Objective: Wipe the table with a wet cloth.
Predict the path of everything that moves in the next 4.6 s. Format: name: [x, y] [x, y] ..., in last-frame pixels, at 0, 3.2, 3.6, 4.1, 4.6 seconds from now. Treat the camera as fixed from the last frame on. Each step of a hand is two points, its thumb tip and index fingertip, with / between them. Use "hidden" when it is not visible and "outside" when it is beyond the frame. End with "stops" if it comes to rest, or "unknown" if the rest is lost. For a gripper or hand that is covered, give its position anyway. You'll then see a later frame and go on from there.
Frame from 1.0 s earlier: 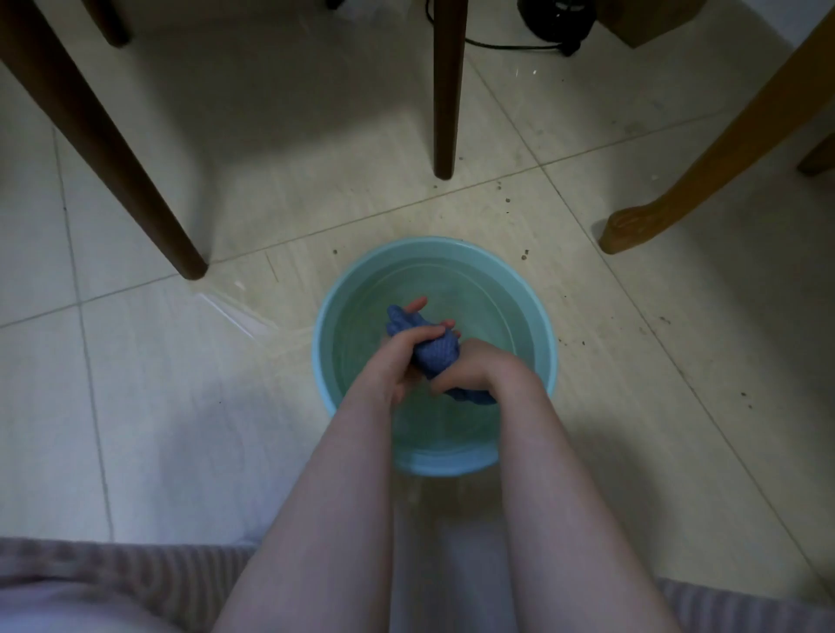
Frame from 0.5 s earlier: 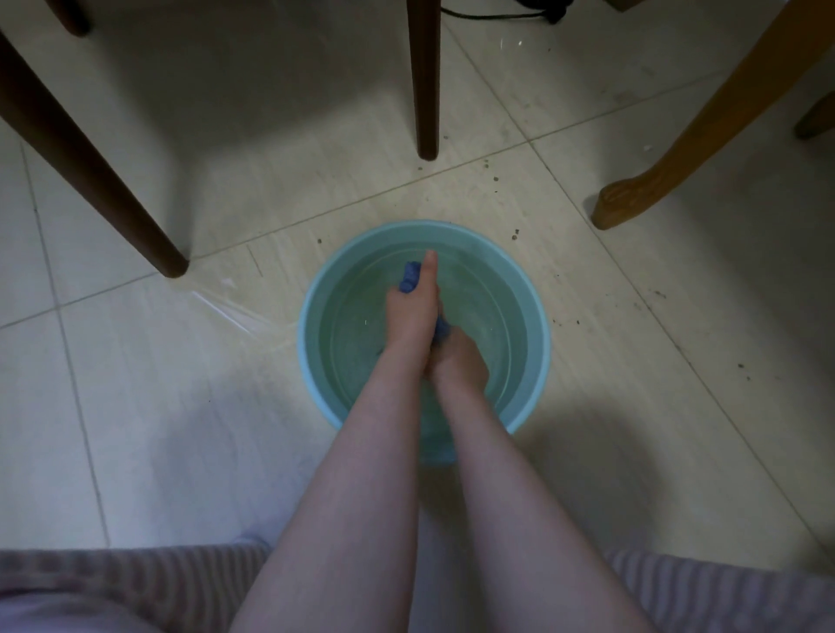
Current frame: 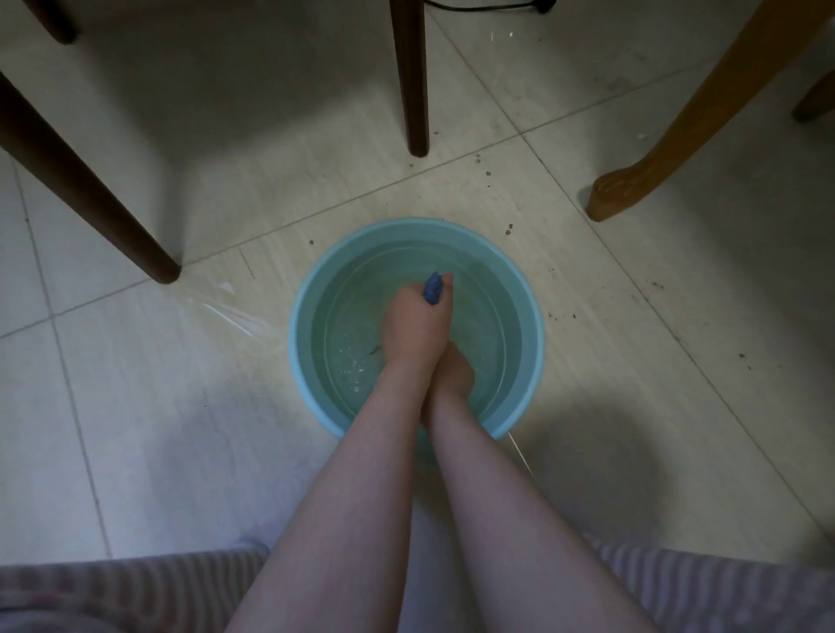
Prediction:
blue cloth: [432, 300] [415, 313] [405, 294] [426, 263] hidden
left hand: [446, 272]/[431, 316] [412, 229]/[421, 256] [398, 257]/[399, 264] [392, 215]/[385, 205] unknown
right hand: [430, 350]/[420, 364] [419, 356]/[388, 364] [404, 283]/[399, 292] [427, 263]/[433, 246] unknown

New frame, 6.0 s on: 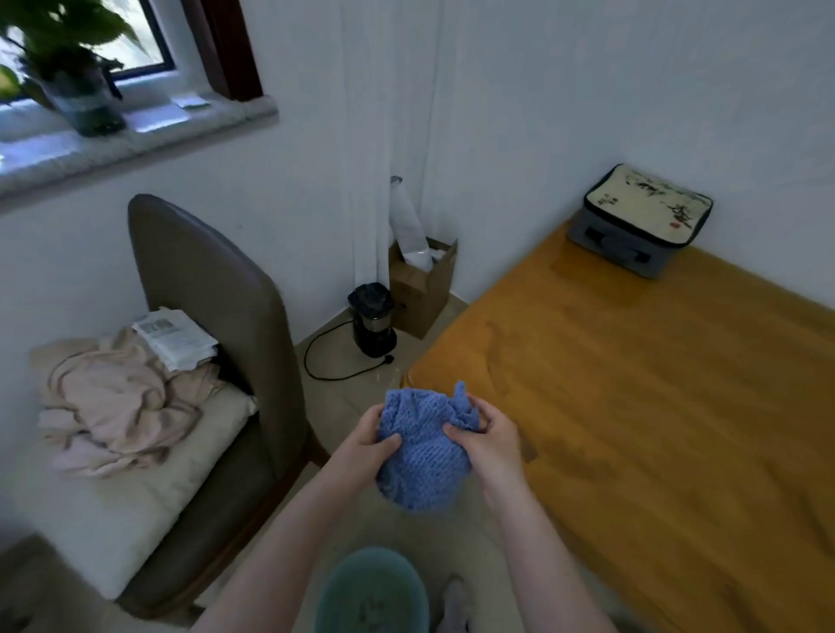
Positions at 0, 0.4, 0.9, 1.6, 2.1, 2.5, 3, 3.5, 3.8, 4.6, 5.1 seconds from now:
blue cloth: [425, 448] [544, 325] [540, 314] [547, 290] [537, 281] [501, 315] [458, 372] [502, 424] [510, 416] [533, 316] [532, 392]
left hand: [399, 438]/[399, 405] [473, 341]/[483, 321] [474, 328]/[492, 306] [456, 324]/[450, 304] [448, 321]/[438, 298] [427, 326]/[430, 333] [414, 374]/[416, 350] [423, 400]/[428, 370] [429, 400]/[434, 365] [480, 341]/[475, 317] [480, 393]/[468, 364]
right hand: [441, 425]/[455, 394] [550, 305]/[553, 286] [535, 312]/[536, 317] [536, 278]/[542, 264] [526, 271]/[530, 255] [489, 306]/[491, 287] [441, 361]/[441, 336] [481, 414]/[481, 389] [491, 404]/[496, 382] [519, 308]/[516, 289] [503, 391]/[504, 358]

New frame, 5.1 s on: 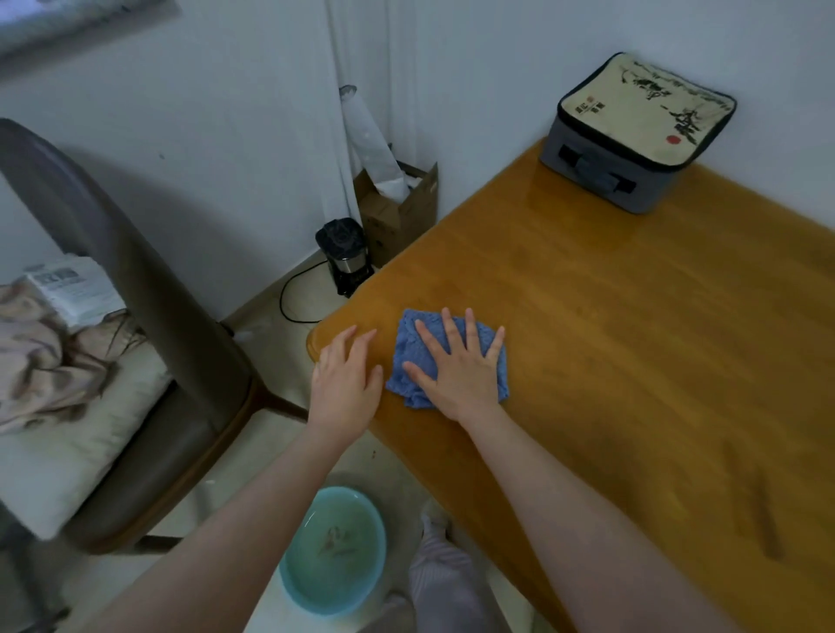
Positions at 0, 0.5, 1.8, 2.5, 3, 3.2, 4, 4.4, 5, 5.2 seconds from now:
blue cloth: [447, 359] [474, 450] [540, 337] [539, 414] [594, 543] [630, 596] [750, 626] [758, 532] [704, 416] [656, 410]
left hand: [377, 363]/[370, 327] [403, 420]/[398, 376] [466, 358]/[460, 322] [473, 423]/[463, 383] [494, 507]/[488, 454] [517, 539]/[510, 482] [617, 566]/[619, 500] [631, 508]/[639, 449] [571, 411]/[571, 360] [555, 409]/[549, 358]
right hand: [409, 359]/[422, 317] [428, 456]/[441, 404] [516, 330]/[517, 301] [505, 413]/[504, 370] [558, 539]/[555, 481] [591, 589]/[590, 528] [706, 613]/[706, 550] [719, 517]/[729, 467] [682, 401]/[695, 366] [633, 397]/[643, 360]

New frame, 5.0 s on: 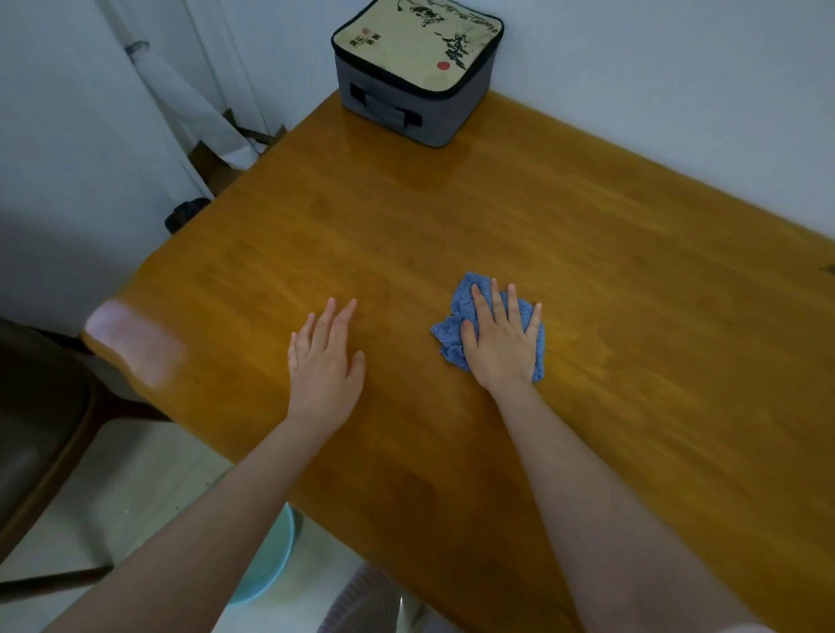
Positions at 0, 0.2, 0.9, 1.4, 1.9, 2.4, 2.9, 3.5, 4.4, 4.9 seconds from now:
blue cloth: [491, 328] [447, 331] [441, 466] [504, 505] [515, 485] [451, 470] [513, 471] [474, 426] [473, 336] [625, 410]
left hand: [355, 347]/[346, 297] [338, 348]/[323, 300] [356, 405]/[337, 352] [379, 461]/[360, 404] [384, 451]/[363, 393] [374, 409]/[352, 355] [391, 418]/[371, 361] [385, 400]/[372, 345] [385, 352]/[378, 307] [484, 431]/[470, 380]
right hand: [469, 317]/[481, 284] [424, 323]/[433, 286] [408, 474]/[412, 422] [473, 521]/[486, 467] [492, 504]/[493, 479] [459, 447]/[476, 430] [601, 462]/[602, 443] [402, 435]/[431, 389] [422, 353]/[445, 306] [591, 418]/[588, 372]

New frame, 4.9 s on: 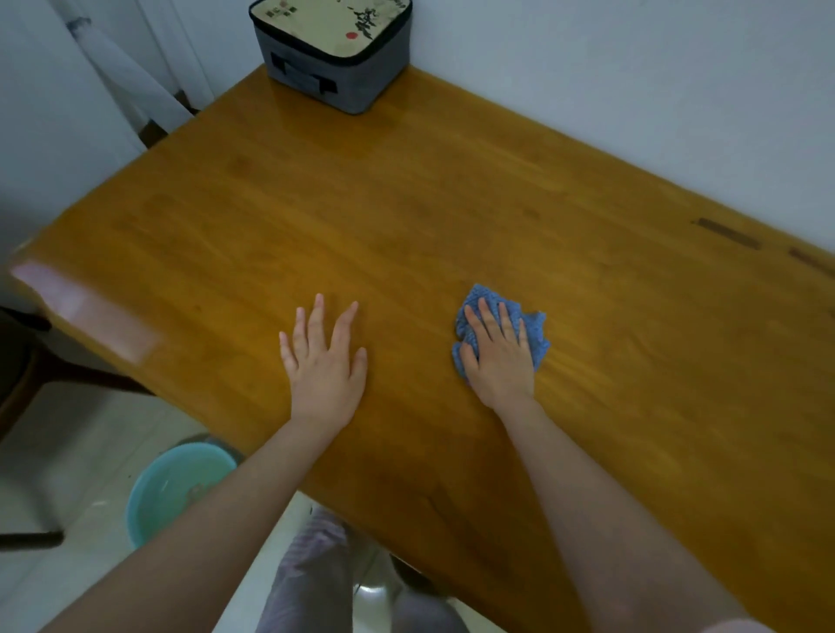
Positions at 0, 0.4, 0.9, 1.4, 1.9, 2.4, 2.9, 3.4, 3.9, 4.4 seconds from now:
blue cloth: [500, 334] [458, 396] [430, 463] [456, 501] [542, 547] [549, 517] [523, 425] [485, 328] [490, 370] [555, 508]
left hand: [361, 343]/[349, 300] [372, 408]/[354, 364] [358, 468]/[344, 414] [355, 513]/[343, 456] [442, 503]/[424, 445] [449, 495]/[425, 443] [425, 447]/[405, 399] [386, 394]/[373, 348] [426, 419]/[412, 372] [491, 490]/[467, 443]
right hand: [467, 340]/[473, 304] [425, 417]/[417, 370] [379, 497]/[381, 439] [407, 529]/[408, 475] [492, 581]/[490, 520] [509, 562]/[501, 499] [481, 455]/[478, 405] [440, 339]/[450, 302] [441, 394]/[452, 345] [514, 560]/[503, 496]

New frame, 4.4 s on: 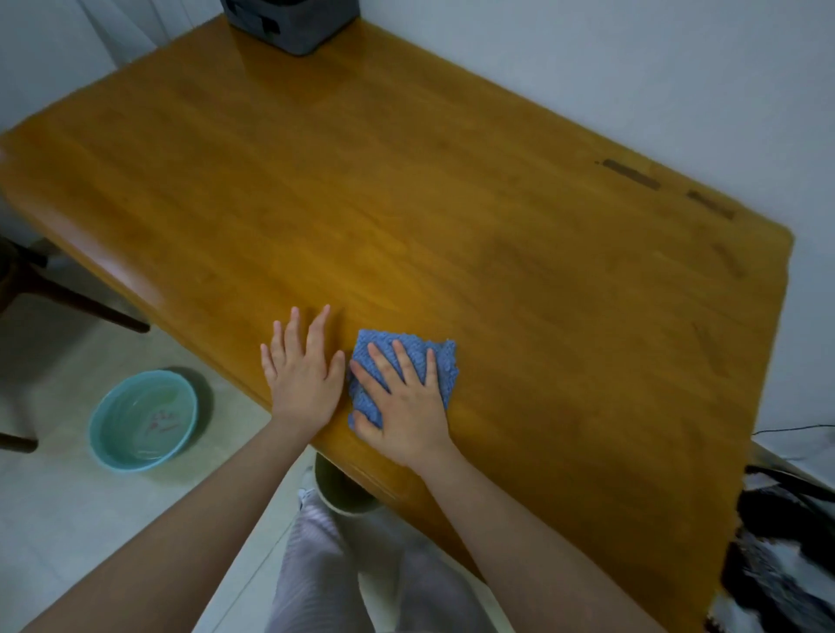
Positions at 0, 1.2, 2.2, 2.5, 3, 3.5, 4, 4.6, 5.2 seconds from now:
blue cloth: [403, 376] [475, 472] [553, 502] [574, 532] [642, 532] [662, 465] [641, 482] [661, 485] [678, 489]
left hand: [337, 346]/[320, 304] [404, 437]/[373, 392] [476, 529]/[432, 492] [524, 561]/[477, 532] [569, 572]/[522, 550] [576, 600]/[527, 575] [624, 565]/[594, 525] [661, 465]/[643, 443] [684, 460]/[689, 471]
right hand: [355, 411]/[358, 362] [439, 522]/[422, 467] [533, 552]/[499, 509] [564, 594]/[523, 551] [647, 602]/[600, 563] [644, 506]/[604, 466] [667, 450]/[657, 429] [671, 440]/[663, 433] [671, 434]/[655, 418]

